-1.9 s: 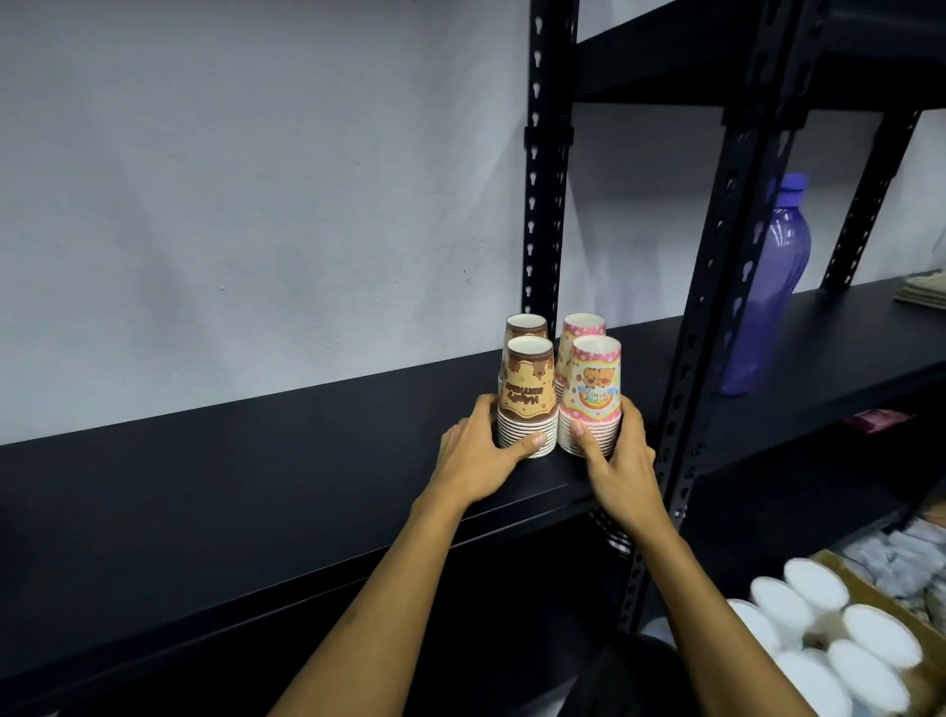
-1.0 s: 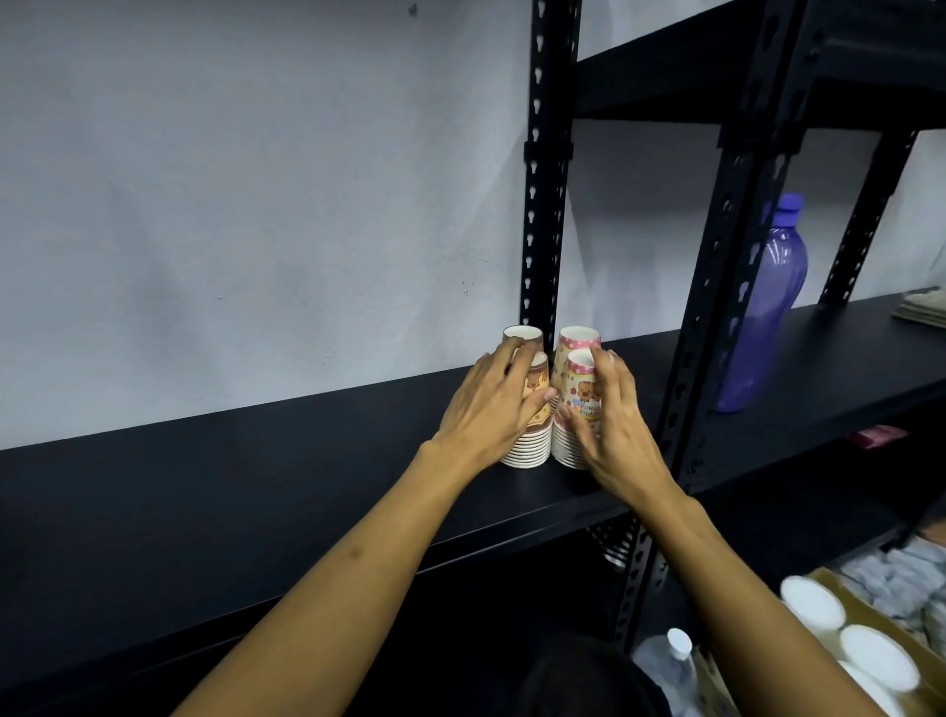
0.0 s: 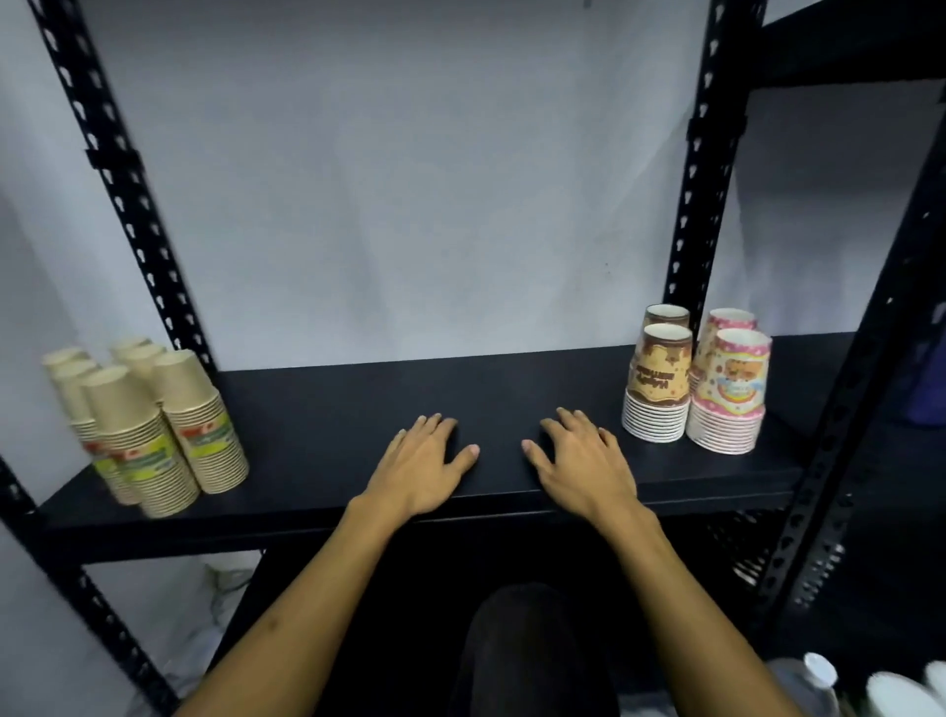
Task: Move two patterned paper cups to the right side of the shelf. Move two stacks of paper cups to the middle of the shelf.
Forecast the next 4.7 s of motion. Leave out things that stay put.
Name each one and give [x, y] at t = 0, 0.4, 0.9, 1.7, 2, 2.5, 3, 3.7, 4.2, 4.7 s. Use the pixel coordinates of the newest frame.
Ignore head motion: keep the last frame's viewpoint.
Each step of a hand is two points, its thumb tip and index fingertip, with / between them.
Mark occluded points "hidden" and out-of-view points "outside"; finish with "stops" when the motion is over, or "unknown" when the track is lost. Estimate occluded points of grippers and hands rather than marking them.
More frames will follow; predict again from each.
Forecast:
tan paper cup stack: [140, 441] [140, 441] [140, 441] [140, 441] [144, 444] [185, 435] [363, 403] [379, 397] [380, 370] [389, 332]
tan paper cup stack: [200, 421] [200, 421] [200, 421] [200, 421] [196, 424] [231, 419] [404, 398] [416, 394] [410, 366] [416, 330]
left hand: [475, 445]/[452, 417] [476, 445]/[454, 417] [470, 444]/[449, 420] [210, 453]/[206, 425] [139, 402]/[95, 360] [179, 395]/[157, 357] [367, 369]/[362, 330] [400, 423]/[368, 369] [401, 396]/[384, 368] [409, 359]/[391, 338]
right hand: [528, 439]/[544, 419] [532, 442]/[544, 419] [524, 443]/[538, 425] [267, 448]/[278, 422] [180, 422]/[217, 373] [223, 415]/[240, 382] [408, 397]/[417, 369] [410, 406]/[424, 372] [404, 382]/[420, 358] [412, 347]/[425, 329]

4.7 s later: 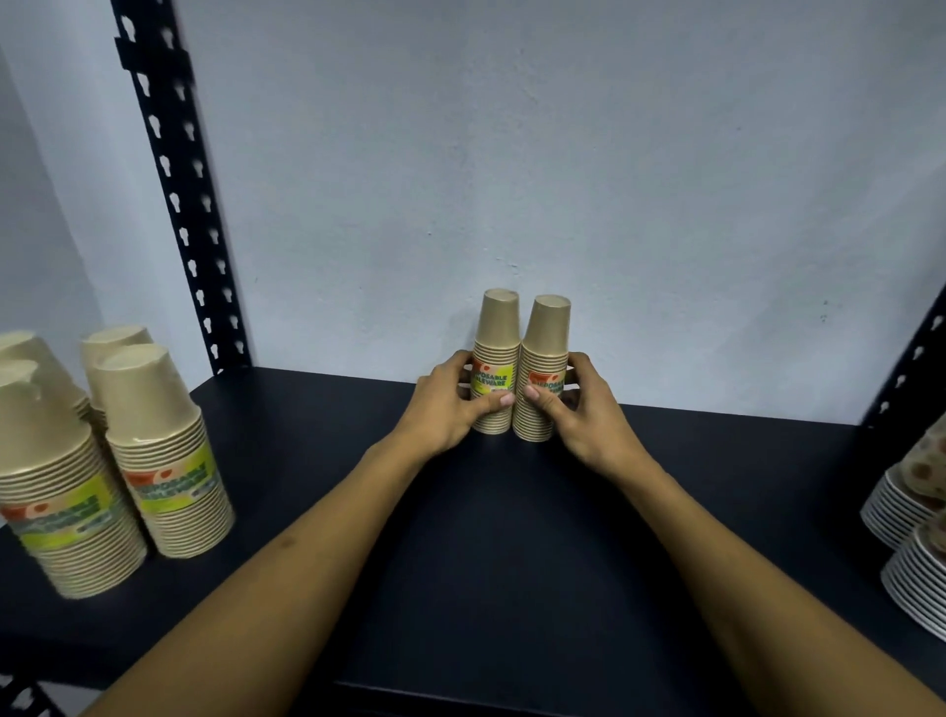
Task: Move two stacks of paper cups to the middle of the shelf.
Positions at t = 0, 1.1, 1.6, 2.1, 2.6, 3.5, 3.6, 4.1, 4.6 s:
tan paper cup stack: [52, 480] [52, 480] [52, 480] [52, 480] [53, 487] [242, 470] [309, 468] [467, 483] [465, 481]
tan paper cup stack: [164, 451] [164, 451] [164, 451] [164, 451] [156, 462] [307, 463] [371, 468] [541, 501] [542, 497]
left hand: [514, 401]/[488, 363] [520, 415]/[486, 366] [484, 446]/[445, 412] [388, 621]/[365, 541] outside [203, 400]/[176, 362] [287, 398]/[259, 360] [478, 423]/[448, 376] [501, 550]/[446, 422]
right hand: [525, 386]/[542, 360] [513, 413]/[540, 374] [537, 462]/[566, 448] [474, 561]/[489, 519] [75, 417]/[181, 350] [270, 405]/[297, 351] [345, 410]/[371, 356] [540, 444]/[572, 389] [512, 562]/[552, 459]

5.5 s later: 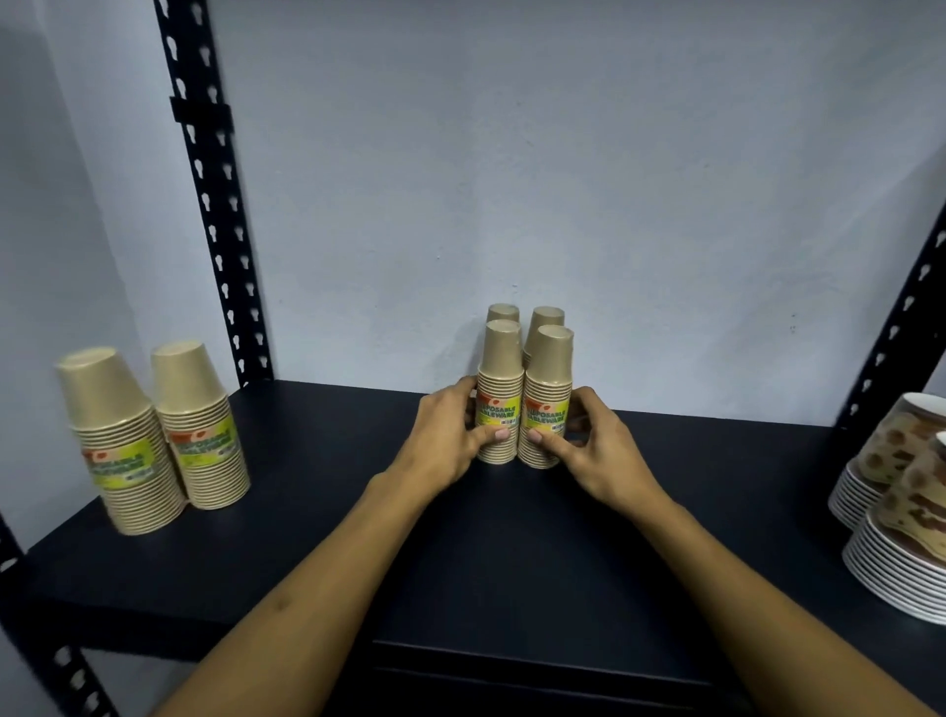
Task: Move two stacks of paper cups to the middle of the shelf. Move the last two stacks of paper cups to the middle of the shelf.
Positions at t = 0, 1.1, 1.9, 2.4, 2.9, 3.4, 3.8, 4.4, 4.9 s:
tan paper cup stack: [500, 392] [502, 326] stops
tan paper cup stack: [547, 396] [552, 331] stops
tan paper cup stack: [121, 441] [121, 441] [122, 449] [151, 440] [270, 437] [441, 457] [484, 478] [485, 470] [498, 420]
tan paper cup stack: [201, 424] [201, 424] [201, 424] [201, 428] [320, 437] [501, 466] [551, 493] [552, 482] [551, 424]
left hand: [509, 431]/[490, 383] [469, 513]/[447, 468] [114, 438]/[67, 351] [133, 435]/[107, 403] [277, 441]/[240, 396] [466, 470]/[427, 418] [511, 500]/[473, 445] [507, 551]/[473, 478] [516, 480]/[487, 429]
right hand: [530, 432]/[551, 405] [542, 496]/[557, 473] [208, 440]/[249, 400] [157, 442]/[205, 381] [296, 446]/[323, 385] [488, 478]/[510, 410] [537, 508]/[560, 435] [533, 564]/[552, 511] [539, 491]/[552, 451]

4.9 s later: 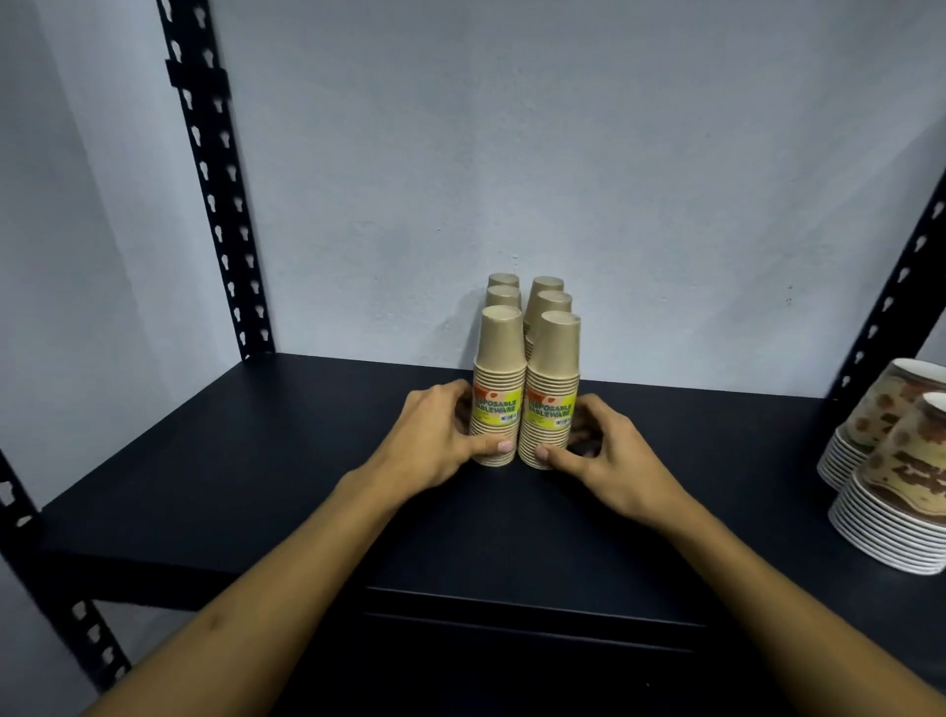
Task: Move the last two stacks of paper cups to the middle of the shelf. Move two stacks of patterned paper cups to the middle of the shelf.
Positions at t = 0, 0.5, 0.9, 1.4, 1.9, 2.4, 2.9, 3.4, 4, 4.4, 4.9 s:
left hand: [516, 444]/[487, 396] [515, 431]/[481, 411] [517, 431]/[478, 406] [513, 444]/[474, 406] [514, 446]/[474, 407] [513, 448]/[467, 406] [499, 463]/[449, 418] [498, 458]/[451, 416] [657, 551]/[640, 507] [790, 569]/[767, 526] outside/[889, 393]
right hand: [538, 454]/[551, 416] [538, 446]/[552, 406] [535, 442]/[554, 408] [539, 442]/[554, 410] [540, 442]/[556, 413] [534, 445]/[560, 409] [551, 462]/[579, 433] [555, 465]/[581, 441] [718, 567]/[714, 520] [869, 618]/[845, 582] outside

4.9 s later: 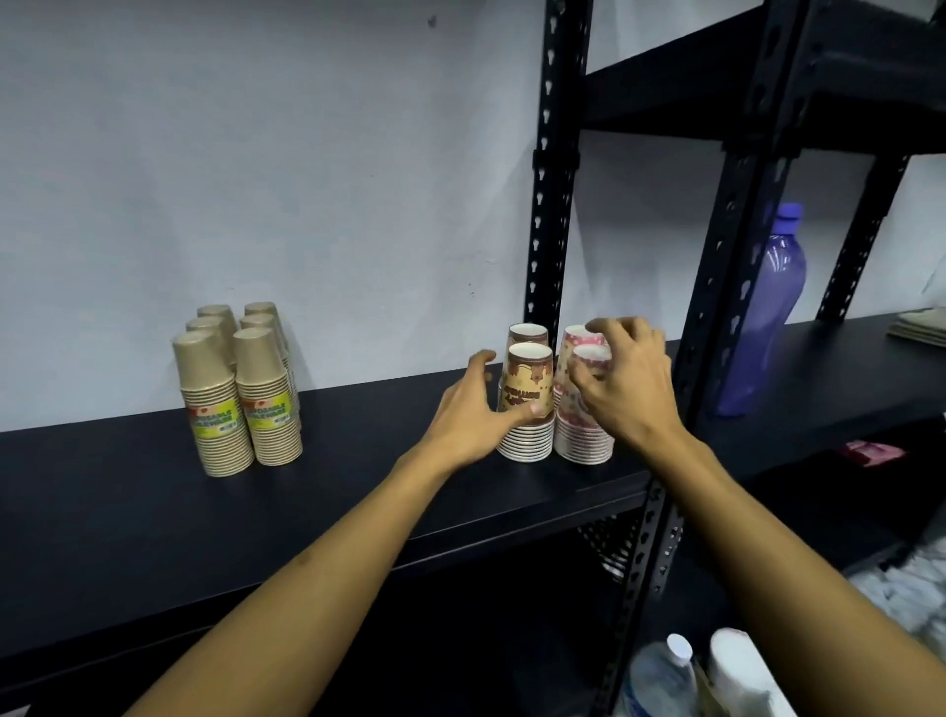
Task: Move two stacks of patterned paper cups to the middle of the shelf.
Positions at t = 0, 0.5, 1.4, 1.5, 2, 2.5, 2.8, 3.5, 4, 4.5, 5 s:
brown patterned cup stack: [528, 402] [502, 408] [391, 414] [379, 409] [340, 376] [323, 369] stops
pink patterned cup stack: [587, 405] [561, 407] [450, 405] [437, 397] [392, 362] [374, 350] [369, 346] [360, 341] [358, 336] [360, 347] [360, 347]
left hand: [542, 406]/[493, 349] [514, 397]/[492, 341] [401, 388]/[404, 352] [392, 383]/[391, 348] [350, 355]/[350, 324] [335, 348]/[327, 319] [333, 349]/[328, 324] [332, 349]/[324, 329] [330, 352]/[323, 328] [421, 336]/[414, 292] [463, 440]/[455, 414]
right hand: [575, 361]/[587, 334] [557, 379]/[557, 356] [442, 387]/[452, 337] [430, 381]/[440, 332] [387, 355]/[394, 321] [369, 349]/[377, 320] [364, 349]/[374, 319] [359, 342]/[364, 319] [361, 344]/[366, 320] [413, 416]/[424, 378] [539, 450]/[556, 438]

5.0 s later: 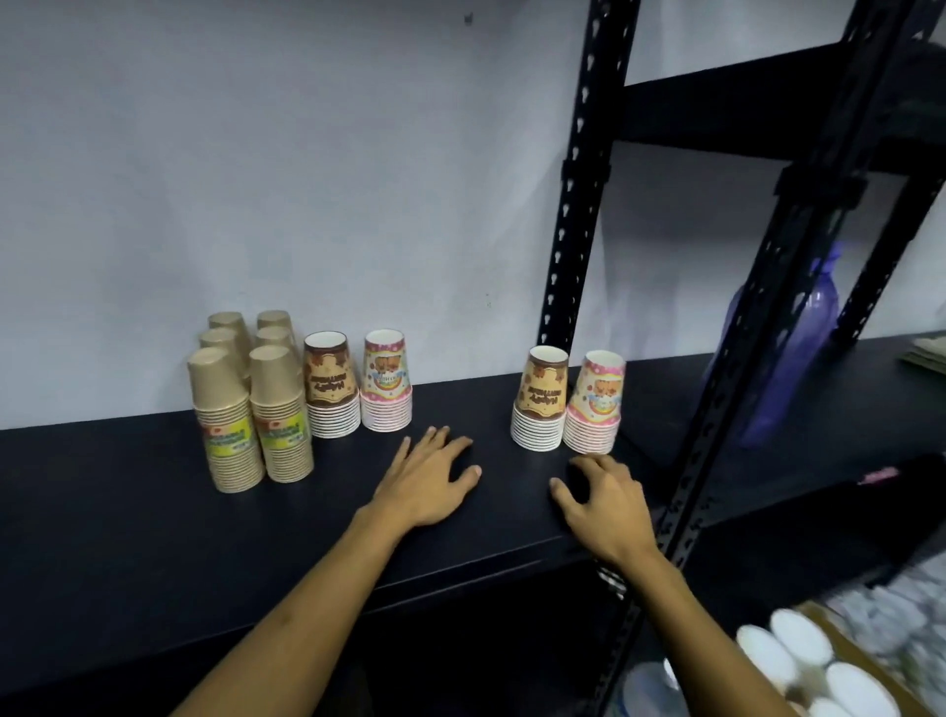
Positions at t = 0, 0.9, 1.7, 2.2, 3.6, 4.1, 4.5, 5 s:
brown patterned cup stack: [541, 398] [543, 400] [418, 437] [409, 445] [337, 416] stops
pink patterned cup stack: [596, 402] [596, 403] [481, 435] [473, 439] [398, 408] stops
left hand: [477, 465]/[469, 434] [553, 435]/[504, 390] [427, 480]/[394, 429] [430, 417]/[403, 345] [352, 394]/[357, 351] [351, 393]/[356, 349] [352, 388]/[358, 344] [148, 298]/[144, 283]
right hand: [554, 480]/[570, 465] [575, 428]/[625, 403] [470, 483]/[500, 443] [466, 425]/[497, 357] [392, 387]/[394, 348] [389, 391]/[397, 348] [388, 394]/[401, 356] [435, 356]/[429, 366]

